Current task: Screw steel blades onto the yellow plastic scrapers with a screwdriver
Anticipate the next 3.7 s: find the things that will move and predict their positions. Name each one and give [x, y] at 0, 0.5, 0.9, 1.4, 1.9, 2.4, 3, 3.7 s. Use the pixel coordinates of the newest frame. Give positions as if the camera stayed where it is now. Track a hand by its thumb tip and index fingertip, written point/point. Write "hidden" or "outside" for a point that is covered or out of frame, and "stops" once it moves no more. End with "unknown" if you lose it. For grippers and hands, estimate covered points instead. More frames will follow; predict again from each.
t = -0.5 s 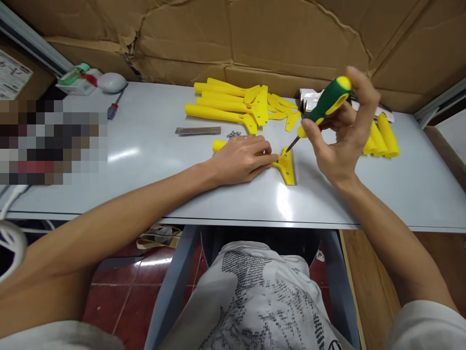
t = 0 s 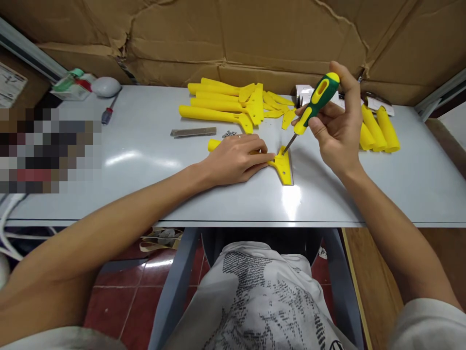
right hand: [304, 123]/[329, 67] [311, 121]/[327, 66] [315, 122]/[327, 65] [309, 127]/[324, 60] [304, 132]/[315, 68] [284, 131]/[317, 69] [306, 122]/[326, 62] [292, 131]/[326, 78]

